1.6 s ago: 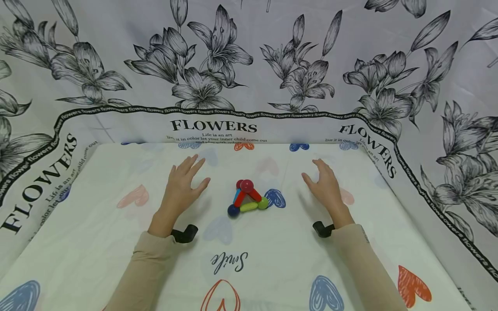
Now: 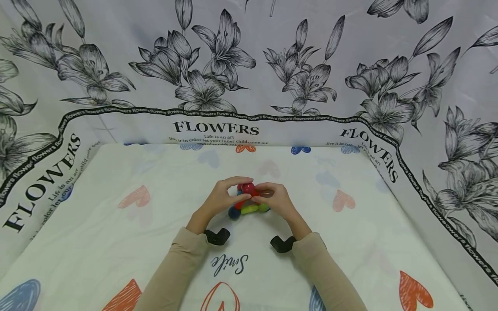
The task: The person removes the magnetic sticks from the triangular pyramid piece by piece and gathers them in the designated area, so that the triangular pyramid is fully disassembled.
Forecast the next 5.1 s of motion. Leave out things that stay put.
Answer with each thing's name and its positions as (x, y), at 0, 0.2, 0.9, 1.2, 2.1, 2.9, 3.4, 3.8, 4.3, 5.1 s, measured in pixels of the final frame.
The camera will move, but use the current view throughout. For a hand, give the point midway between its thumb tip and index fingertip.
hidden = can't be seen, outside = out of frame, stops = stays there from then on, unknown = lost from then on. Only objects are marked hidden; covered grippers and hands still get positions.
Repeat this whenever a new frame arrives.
red magnetic ball: (247, 188) (248, 188) (248, 188) (241, 185) (234, 185) (225, 185) (218, 187) (215, 190) (212, 193) (212, 197)
blue magnetic stick: hidden hidden hidden hidden hidden (234, 186) (229, 188) (228, 188) (226, 191) (225, 192)
red magnetic stick: (240, 203) (240, 203) (241, 203) (238, 201) (235, 200) (230, 200) (227, 201) (225, 202) (224, 203) (223, 205)
red magnetic stick: (255, 194) (256, 195) (256, 193) (259, 191) (267, 191) (272, 194) (275, 197) (276, 199) stops
left hand: (246, 190) (246, 190) (245, 190) (239, 187) (230, 187) (220, 187) (214, 189) (212, 190) (209, 194) (208, 199)
right hand: (248, 193) (248, 194) (247, 194) (251, 192) (261, 191) (267, 195) (271, 198) (272, 200) (273, 202) (273, 205)

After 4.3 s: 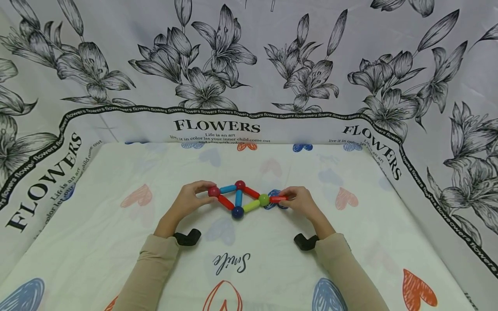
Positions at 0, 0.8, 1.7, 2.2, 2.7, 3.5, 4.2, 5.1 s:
right hand: (275, 201) (274, 203) (256, 189) (238, 187) (226, 182) (218, 188) (219, 192) (221, 186)

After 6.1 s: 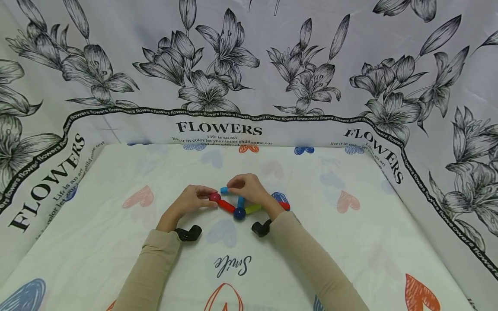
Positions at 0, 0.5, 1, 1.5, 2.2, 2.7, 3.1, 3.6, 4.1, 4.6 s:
red magnetic ball: (215, 197) (215, 197) (214, 198) (214, 198) (213, 195) (212, 190) (213, 190) (213, 190) (213, 190) (215, 180)
left hand: (211, 199) (211, 199) (211, 199) (210, 199) (208, 195) (208, 190) (209, 190) (209, 190) (209, 190) (210, 179)
right hand: (221, 190) (216, 196) (213, 200) (214, 203) (213, 208) (214, 207) (214, 200) (218, 188) stops

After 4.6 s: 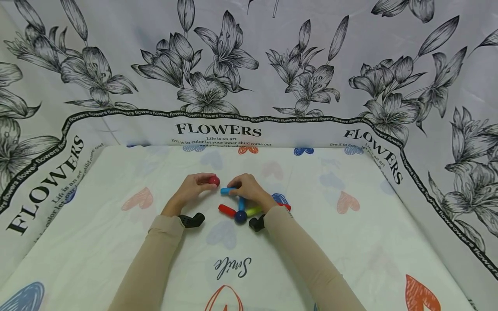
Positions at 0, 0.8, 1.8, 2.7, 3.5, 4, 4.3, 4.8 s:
red magnetic ball: (214, 181) (221, 173) stops
left hand: (210, 181) (217, 172) (218, 170) (210, 174) (226, 192) (225, 193) (223, 192) (214, 190)
right hand: (221, 191) (230, 189) (234, 189) stops

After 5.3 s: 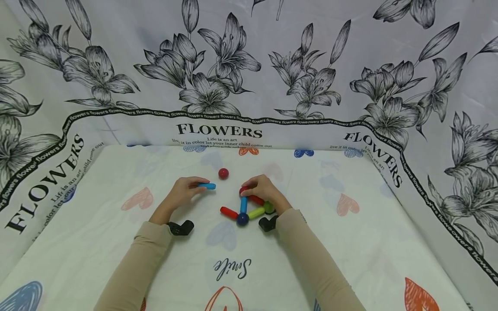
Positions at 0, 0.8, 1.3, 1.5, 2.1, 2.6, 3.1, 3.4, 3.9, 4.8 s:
blue magnetic stick: (207, 186) (191, 183) stops
left hand: (201, 186) (185, 182) (184, 182) (185, 182) (185, 180) (196, 184) (211, 197) (219, 204) (227, 214) (227, 217)
right hand: (235, 191) (235, 191) (235, 191) (235, 191) (241, 187) (241, 191) (239, 202) (238, 208) (235, 218) (235, 220)

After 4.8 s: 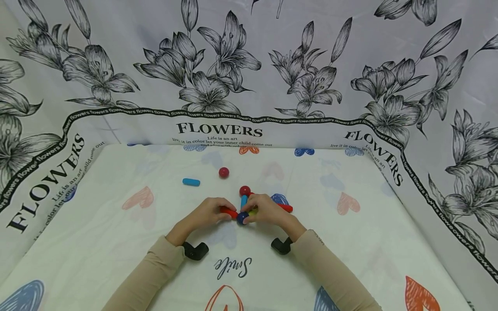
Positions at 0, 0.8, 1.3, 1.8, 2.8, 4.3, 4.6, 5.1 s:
red magnetic stick: (229, 213) (227, 214) (219, 212) (211, 206) (194, 193) (189, 187) stops
left hand: (228, 216) (227, 218) (218, 215) (209, 208) (191, 196) (185, 188) (186, 189) (194, 191)

